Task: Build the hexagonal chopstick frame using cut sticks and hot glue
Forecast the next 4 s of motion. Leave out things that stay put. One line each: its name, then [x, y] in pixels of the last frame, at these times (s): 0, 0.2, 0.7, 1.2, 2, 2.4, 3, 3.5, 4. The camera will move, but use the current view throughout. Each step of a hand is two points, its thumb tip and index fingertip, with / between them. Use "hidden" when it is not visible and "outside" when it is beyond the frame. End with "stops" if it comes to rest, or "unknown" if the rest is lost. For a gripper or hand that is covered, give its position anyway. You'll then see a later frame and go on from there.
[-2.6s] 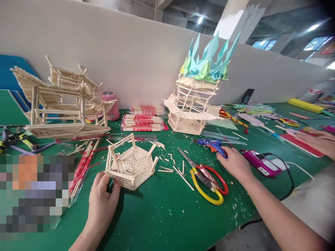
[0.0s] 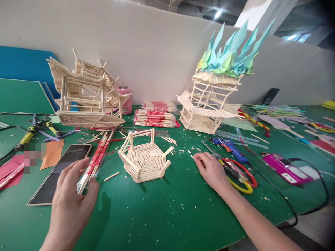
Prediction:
bunch of cut stick pieces: [193, 156] [193, 156] [194, 157] [199, 160] [206, 165] stops
red-printed chopstick packet: hidden hidden hidden hidden hidden hidden hidden [106, 136] [99, 136]
left hand: [93, 177]/[90, 161] [106, 187]/[105, 181] [108, 173]/[106, 182] [112, 172]/[111, 174] [138, 173]/[140, 177] [132, 178]/[134, 173] [114, 158]/[114, 164] [110, 144]/[107, 141] [101, 141]/[98, 144]
right hand: [197, 159]/[194, 161] [197, 159]/[194, 160] [199, 158]/[194, 158] [191, 164]/[185, 158] [161, 182]/[159, 185] [164, 188]/[158, 177] [168, 180]/[166, 183] stops

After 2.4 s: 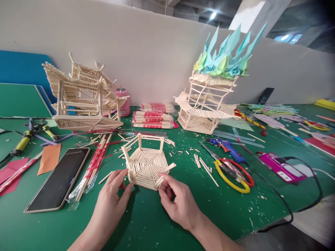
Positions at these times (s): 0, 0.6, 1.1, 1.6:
red-printed chopstick packet: hidden hidden [104, 139] [96, 140]
left hand: [131, 182]/[132, 176] [112, 162]/[112, 167] [108, 147]/[106, 144] [99, 145]/[96, 148]
right hand: [162, 191]/[156, 180] [167, 183]/[165, 185] stops

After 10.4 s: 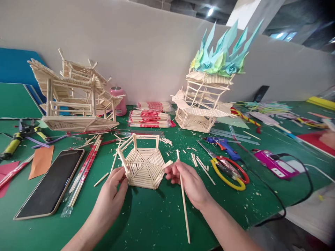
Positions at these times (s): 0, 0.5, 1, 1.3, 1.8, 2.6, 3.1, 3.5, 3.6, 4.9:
hexagonal chopstick frame: [145, 165] [151, 157] stops
bare wooden chopstick: [183, 195] [187, 173] [179, 172] [180, 171] [176, 175] [174, 173] [166, 188] [167, 179] [165, 177] [153, 174]
left hand: [130, 175]/[134, 173] [141, 170]/[146, 172] [141, 186]/[148, 184] [135, 186]/[144, 182] [154, 198]/[156, 206] [149, 190]/[162, 213] [152, 190]/[159, 209] unknown
right hand: [176, 160]/[176, 175] [184, 145]/[182, 156] [199, 149]/[187, 159] [202, 152]/[189, 161] [179, 173]/[169, 178] [188, 152]/[183, 159] [174, 167]/[175, 178] [166, 178]/[165, 180] [176, 169]/[171, 169] [181, 160]/[176, 167]

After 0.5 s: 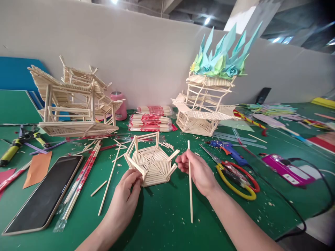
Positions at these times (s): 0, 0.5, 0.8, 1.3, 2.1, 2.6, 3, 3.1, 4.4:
bare wooden chopstick: [190, 181] [182, 180] [183, 179] [178, 183] [176, 181] [168, 198] [168, 189] [167, 186] [153, 182]
left hand: [141, 178]/[146, 180] [140, 196]/[148, 194] [134, 197]/[144, 191] [155, 210]/[157, 219] [148, 201]/[164, 228] [153, 201]/[161, 223] unknown
right hand: [186, 149]/[185, 162] [203, 154]/[190, 165] [206, 158]/[192, 167] [182, 182]/[171, 187] [191, 157]/[185, 165] [176, 175]/[178, 187] [168, 187]/[167, 189] [178, 177]/[173, 177] [184, 166]/[178, 174]

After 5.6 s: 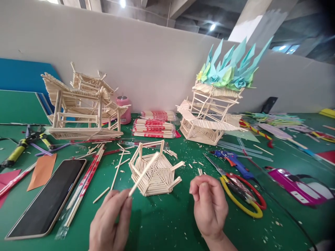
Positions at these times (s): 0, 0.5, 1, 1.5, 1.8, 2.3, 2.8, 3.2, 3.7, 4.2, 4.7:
bare wooden chopstick: [137, 183] [117, 177] [143, 188] [145, 195] [146, 192] [140, 191] [135, 192] [135, 187] [138, 190] [136, 189] [135, 189]
left hand: [127, 200]/[131, 193] [121, 172]/[125, 176] [125, 207]/[131, 194] [134, 203]/[136, 197] [137, 198]/[137, 193] [131, 196]/[133, 193] [122, 196]/[130, 187] [126, 192]/[132, 188] [141, 191]/[145, 192] [144, 191]/[144, 189] [143, 191]/[145, 189]
right hand: [204, 182]/[196, 181] [197, 179]/[190, 178] [203, 175]/[197, 177] [183, 189]/[181, 176] [181, 187]/[181, 173] [174, 187]/[168, 183] [171, 192]/[168, 179] [170, 188]/[166, 182] [180, 183]/[174, 175] stops

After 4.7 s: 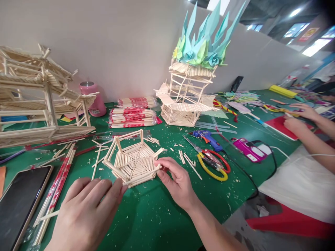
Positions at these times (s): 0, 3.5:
bare wooden chopstick: [110, 189] [78, 191]
left hand: [118, 188]/[122, 186] [88, 181]/[88, 189]
right hand: [158, 171]/[153, 164] [151, 119]/[152, 115]

